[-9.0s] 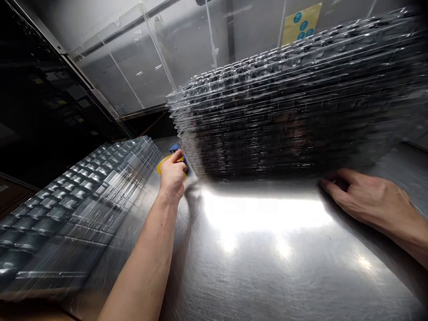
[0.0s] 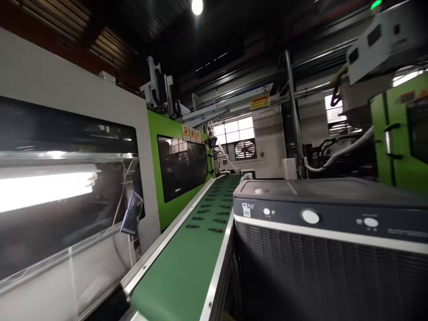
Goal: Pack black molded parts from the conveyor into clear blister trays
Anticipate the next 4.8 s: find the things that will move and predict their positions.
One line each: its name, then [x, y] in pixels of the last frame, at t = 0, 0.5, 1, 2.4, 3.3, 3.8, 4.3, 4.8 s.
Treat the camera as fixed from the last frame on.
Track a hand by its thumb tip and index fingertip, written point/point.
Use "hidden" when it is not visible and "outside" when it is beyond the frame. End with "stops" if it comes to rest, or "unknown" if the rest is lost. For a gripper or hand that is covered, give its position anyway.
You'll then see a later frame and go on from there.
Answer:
bunch of black molded parts: hidden hidden hidden hidden hidden hidden [191, 223] [201, 214]

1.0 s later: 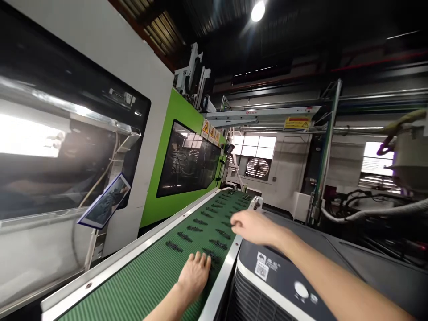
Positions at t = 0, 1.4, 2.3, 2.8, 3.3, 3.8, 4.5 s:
bunch of black molded parts: hidden hidden hidden hidden [176, 235] [191, 227] [184, 234]
bunch of black molded parts: hidden hidden hidden hidden [212, 206] [205, 214] [199, 246]
left hand: [203, 273]/[209, 258] [234, 233]/[233, 230] [198, 241]/[197, 245] unknown
right hand: [239, 229]/[239, 236] [239, 221]/[236, 218] [220, 204]/[220, 202] [211, 211]/[213, 209] [211, 210]/[213, 208] [209, 215]/[207, 211] [186, 239]/[186, 230]

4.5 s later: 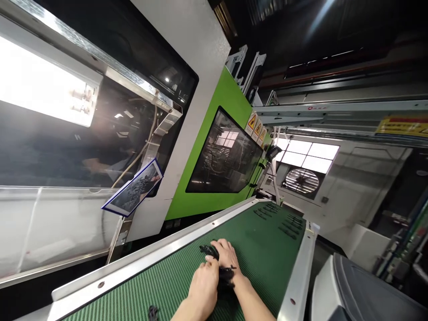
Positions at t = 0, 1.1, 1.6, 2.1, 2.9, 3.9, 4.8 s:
bunch of black molded parts: [210, 252] [159, 291] hidden hidden hidden hidden hidden
bunch of black molded parts: [227, 274] [208, 272] hidden hidden hidden hidden hidden
left hand: [207, 286]/[216, 266] outside/[145, 304] unknown
right hand: [211, 257]/[211, 244] [214, 281]/[209, 271] unknown

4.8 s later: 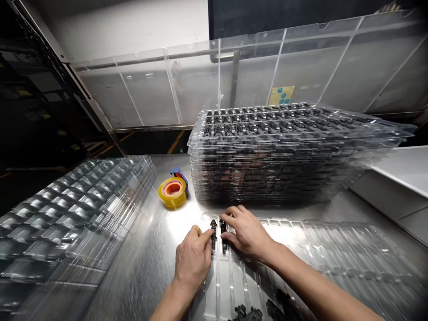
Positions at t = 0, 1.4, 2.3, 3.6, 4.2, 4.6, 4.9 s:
black molded part: hidden [233, 297] hidden hidden [233, 233] stops
black molded part: hidden [298, 314] [242, 235] stops
black molded part: hidden hidden hidden hidden outside outside [248, 294]
black molded part: hidden hidden hidden hidden outside [303, 276] [291, 235]
left hand: [207, 239]/[213, 234] [226, 282]/[227, 287] [228, 227]/[228, 217] [237, 231]/[241, 227] outside/[234, 318] outside [248, 276]/[242, 266]
right hand: [223, 233]/[220, 221] [306, 311]/outside [250, 232]/[249, 236] [252, 229]/[256, 233] outside [293, 247]/[292, 257] [295, 231]/[291, 235]

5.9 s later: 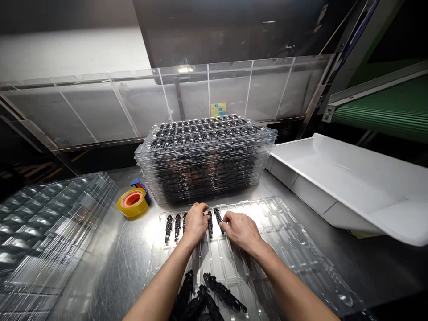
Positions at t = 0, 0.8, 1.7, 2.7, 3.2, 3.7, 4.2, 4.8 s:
black molded part: hidden [235, 241] [226, 218] [230, 223] stops
black molded part: hidden hidden [191, 270] [240, 219] [240, 218] [239, 223] stops
black molded part: hidden [221, 282] [221, 282] [221, 282] [221, 282] [221, 282] [221, 282] [214, 272]
left hand: [206, 216]/[210, 210] [192, 267]/[194, 266] [196, 250]/[194, 251] [228, 211]/[226, 203] [219, 220]/[224, 216] [219, 221]/[224, 217] [202, 284]/[208, 273] [192, 290]/[197, 288]
right hand: [224, 223]/[226, 225] [243, 249]/[241, 256] [228, 226]/[227, 229] [244, 225]/[235, 212] [239, 220]/[237, 220] [241, 222]/[237, 213] [252, 227]/[247, 220] [227, 285]/[226, 288]

